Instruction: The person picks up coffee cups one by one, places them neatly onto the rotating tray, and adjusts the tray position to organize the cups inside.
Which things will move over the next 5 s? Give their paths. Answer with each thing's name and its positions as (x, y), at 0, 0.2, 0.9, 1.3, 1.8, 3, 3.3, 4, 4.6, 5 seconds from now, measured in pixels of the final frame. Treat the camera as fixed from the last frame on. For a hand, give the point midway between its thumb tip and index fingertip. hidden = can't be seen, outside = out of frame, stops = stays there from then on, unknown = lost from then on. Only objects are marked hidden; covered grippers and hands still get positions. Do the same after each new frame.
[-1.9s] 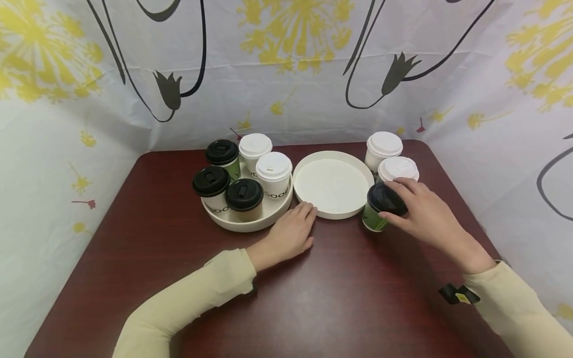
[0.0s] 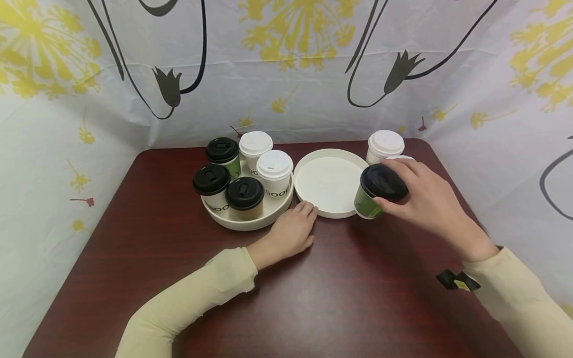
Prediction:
green coffee cup with black lid: (377, 191) (372, 187) (351, 180) (345, 186) (341, 189) (339, 189) (339, 189) (335, 189) (332, 189) (327, 187)
left hand: (320, 223) (320, 223) (321, 223) (320, 223) (320, 222) (318, 222) (315, 220) (312, 217) (316, 220) (332, 232)
right hand: (385, 182) (381, 178) (356, 172) (349, 178) (343, 182) (358, 187) (363, 201) (367, 214) (365, 219) (360, 223)

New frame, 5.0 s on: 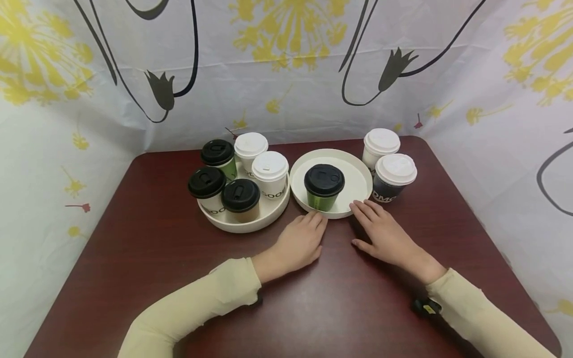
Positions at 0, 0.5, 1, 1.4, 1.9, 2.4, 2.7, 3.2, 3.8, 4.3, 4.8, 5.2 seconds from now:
green coffee cup with black lid: (323, 187) (319, 186) (316, 184) (310, 180) (307, 175) stops
left hand: (329, 232) (337, 235) (333, 233) (327, 231) (322, 226) (328, 228) (335, 230) (333, 229) (319, 223) stops
right hand: (357, 222) (354, 226) (358, 223) (365, 218) (364, 219) (359, 223) (355, 225) (357, 223) (361, 219) (366, 204) (399, 171) (403, 173)

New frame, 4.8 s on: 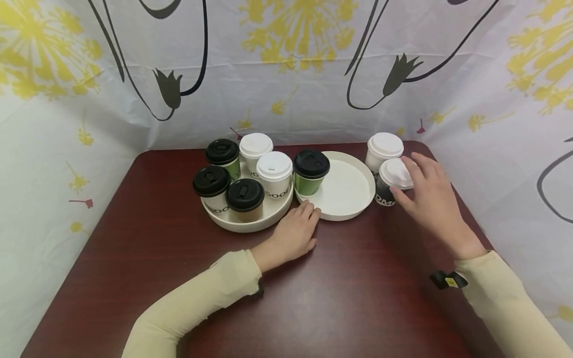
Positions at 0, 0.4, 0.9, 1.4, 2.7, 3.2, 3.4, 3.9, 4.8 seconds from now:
dark coffee cup with white lid: (394, 181) (394, 181) (394, 182) (394, 182) (398, 176) (389, 174) (381, 176) (370, 176) (355, 188)
right hand: (403, 174) (407, 177) (406, 179) (405, 177) (411, 170) (401, 169) (392, 171) (380, 174) (364, 187)

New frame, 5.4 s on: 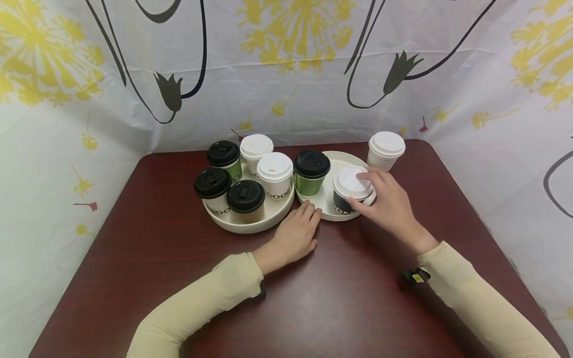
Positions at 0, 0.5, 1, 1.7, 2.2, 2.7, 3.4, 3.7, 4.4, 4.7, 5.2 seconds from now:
dark coffee cup with white lid: (351, 190) (348, 190) (348, 191) (348, 191) (348, 191) (348, 191) (343, 191) (343, 191) (338, 191) (334, 191) (329, 190)
left hand: (323, 226) (322, 226) (323, 226) (323, 226) (323, 227) (321, 226) (318, 223) (318, 222) (331, 235) (341, 240) (341, 239)
right hand: (359, 189) (356, 190) (360, 188) (380, 202) (387, 215) (381, 219) (382, 213) (380, 215) (378, 214) (376, 218) (371, 220)

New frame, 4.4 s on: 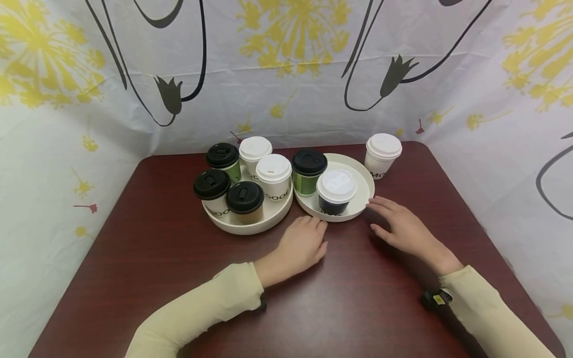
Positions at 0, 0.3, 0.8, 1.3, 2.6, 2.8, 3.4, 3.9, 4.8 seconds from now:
green coffee cup with black lid: (308, 172) (308, 171) (308, 168) (308, 165) (312, 159) (313, 158) (316, 155) (320, 153) (322, 152)
dark coffee cup with white lid: (336, 192) (332, 192) (328, 190) (322, 190) (314, 185) (312, 184) (310, 181) stops
left hand: (329, 235) (340, 240) (339, 239) (338, 238) (336, 233) (332, 232) (324, 227) (319, 222) (319, 222)
right hand: (375, 215) (373, 218) (369, 221) (363, 224) (359, 225) (361, 224) (367, 219) stops

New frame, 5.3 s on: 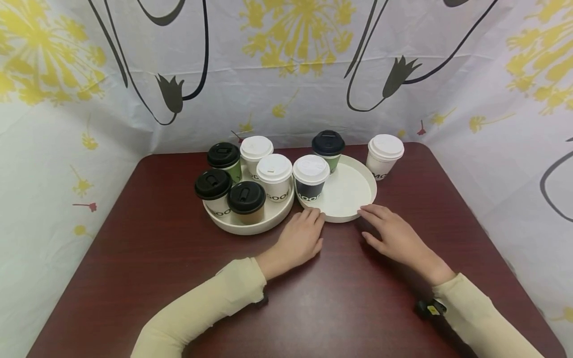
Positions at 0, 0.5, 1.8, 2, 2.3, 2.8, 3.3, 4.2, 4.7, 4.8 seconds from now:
right hand: (366, 222) (365, 223) (372, 218) (371, 219) (371, 217) (398, 175) (404, 146) (392, 148) (389, 151) (388, 152)

